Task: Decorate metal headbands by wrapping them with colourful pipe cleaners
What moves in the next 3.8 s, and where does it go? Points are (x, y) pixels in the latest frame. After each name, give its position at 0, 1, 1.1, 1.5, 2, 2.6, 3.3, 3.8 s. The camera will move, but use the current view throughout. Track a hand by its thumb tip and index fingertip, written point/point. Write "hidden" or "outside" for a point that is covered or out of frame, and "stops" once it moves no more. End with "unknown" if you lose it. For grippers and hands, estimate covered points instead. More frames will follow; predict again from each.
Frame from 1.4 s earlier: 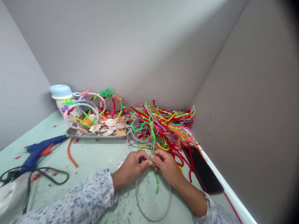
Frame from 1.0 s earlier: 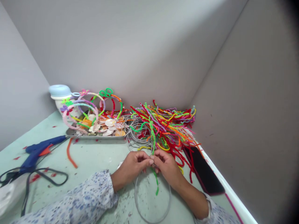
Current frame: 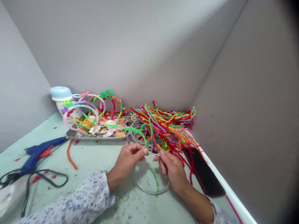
grey metal headband: (153, 193) (154, 159) (153, 158) (153, 162) (163, 141) (174, 135) (175, 122) (200, 176)
light green pipe cleaner: (133, 130) (142, 134) (142, 133) (144, 136) (148, 135) (146, 134) (138, 120) (152, 140)
left hand: (149, 150)/(147, 154) (149, 153)/(149, 154) (150, 152)/(147, 156) (152, 154)/(149, 162) (152, 153)/(149, 167) (153, 155)/(149, 166) (149, 145)/(149, 156) (157, 159)/(154, 168)
right hand: (161, 151)/(155, 160) (160, 168)/(159, 170) (159, 167)/(160, 170) (155, 162)/(152, 164) (157, 165)/(156, 170) (155, 168)/(152, 166) (152, 170)/(148, 169) (156, 157)/(154, 157)

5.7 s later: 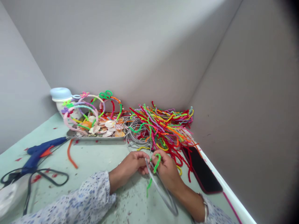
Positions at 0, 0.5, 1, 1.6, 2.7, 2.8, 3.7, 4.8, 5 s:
grey metal headband: (172, 210) (175, 201) (172, 218) (157, 223) (156, 223) (155, 220) (163, 155) (179, 190) (179, 194)
light green pipe cleaner: (156, 168) (164, 162) (164, 150) (169, 149) (163, 149) (162, 149) (174, 164) (171, 168) (171, 168)
left hand: (152, 161)/(152, 163) (153, 160)/(151, 163) (152, 160)/(151, 161) (153, 161)/(152, 163) (151, 158)/(151, 160) (150, 156)/(151, 158) (148, 155)/(146, 154) (151, 161)/(151, 164) (151, 162)/(151, 165)

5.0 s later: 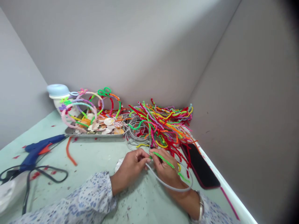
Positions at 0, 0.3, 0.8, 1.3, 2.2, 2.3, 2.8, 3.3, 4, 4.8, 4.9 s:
grey metal headband: (178, 190) (178, 192) (177, 196) (177, 195) (162, 162) (161, 154) (165, 169) (165, 181) (162, 174) (161, 174) (159, 172)
light green pipe cleaner: (170, 165) (172, 160) (169, 153) (169, 149) (148, 136) (146, 132) (153, 138) (157, 140) (151, 136) (151, 134) (149, 133)
left hand: (150, 159)/(150, 162) (149, 159)/(149, 161) (148, 161)/(149, 163) (149, 160)/(150, 162) (146, 147)/(145, 153) (146, 148)/(145, 154) (146, 150)/(147, 157) (148, 157)/(146, 163) (147, 156)/(146, 162) (146, 150)/(144, 158) (146, 149)/(143, 156)
right hand: (153, 154)/(149, 154) (153, 154)/(149, 153) (153, 154)/(148, 155) (152, 154)/(149, 154) (152, 154)/(149, 150) (154, 153)/(151, 150) (154, 152)/(153, 151) (153, 157)/(152, 155) (154, 158)/(152, 156) (150, 153)/(149, 152) (147, 152)/(146, 150)

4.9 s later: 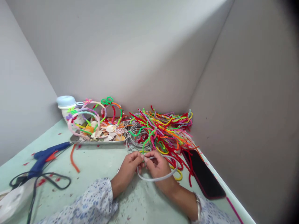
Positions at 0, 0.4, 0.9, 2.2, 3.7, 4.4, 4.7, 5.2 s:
grey metal headband: (159, 179) (158, 176) (164, 179) (155, 176) (154, 200) (164, 187) (165, 189) (165, 185)
left hand: (145, 155)/(143, 163) (144, 150)/(142, 158) (145, 149)/(144, 158) (141, 148)/(141, 153) (142, 157)/(142, 159) (143, 152)/(144, 152) (145, 155)/(147, 153) (145, 155)/(148, 156)
right hand: (147, 158)/(146, 157) (143, 154)/(142, 154) (145, 156)/(145, 154) (145, 156)/(142, 155) (145, 155)/(144, 158) (149, 150)/(148, 154) stops

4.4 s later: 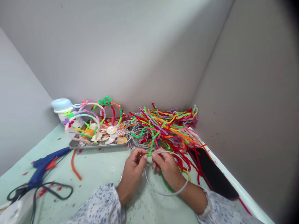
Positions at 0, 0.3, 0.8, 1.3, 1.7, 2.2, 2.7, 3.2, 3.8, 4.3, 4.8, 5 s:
grey metal headband: (173, 194) (174, 197) (174, 192) (174, 189) (167, 178) (170, 178) (160, 163) (164, 165) (161, 163) (159, 155) (149, 145) (148, 144)
light green pipe cleaner: (153, 140) (153, 140) (153, 142) (154, 141) (155, 142) (163, 145) (157, 146) (161, 151) (161, 149) (162, 151) (158, 145) (160, 145)
left hand: (147, 156)/(148, 155) (149, 158)/(151, 156) (149, 158)/(152, 160) (149, 159)/(152, 162) (147, 156)/(149, 160) (146, 156)/(148, 157) (145, 154)/(147, 159) (148, 156)/(149, 162) (148, 155)/(149, 160) (147, 156)/(148, 162) stops
right hand: (153, 154)/(153, 157) (153, 154)/(152, 159) (152, 155)/(152, 159) (152, 155)/(151, 154) (150, 158)/(148, 157) (151, 160)/(148, 159) (151, 161)/(148, 161) (150, 159)/(150, 157) (152, 157)/(154, 159) (150, 159)/(149, 159) (151, 158)/(150, 156) (151, 157)/(150, 155)

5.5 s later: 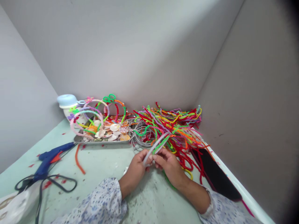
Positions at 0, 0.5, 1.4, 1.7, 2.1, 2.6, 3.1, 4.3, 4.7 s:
grey metal headband: (156, 144) (175, 165) (175, 163) (177, 166) (177, 171) (161, 148) (162, 154) (160, 143) (157, 140)
light green pipe cleaner: (164, 142) (168, 144) (169, 145) (168, 146) (168, 147) (164, 146) (161, 145) (155, 151) (154, 153)
right hand: (153, 155)/(154, 156) (154, 155)/(156, 155) (154, 155)/(156, 155) (154, 156)/(157, 156) (154, 156)/(155, 156) (156, 154)/(156, 154) (157, 153)/(153, 148) (156, 156)/(154, 144) (157, 156)/(154, 148)

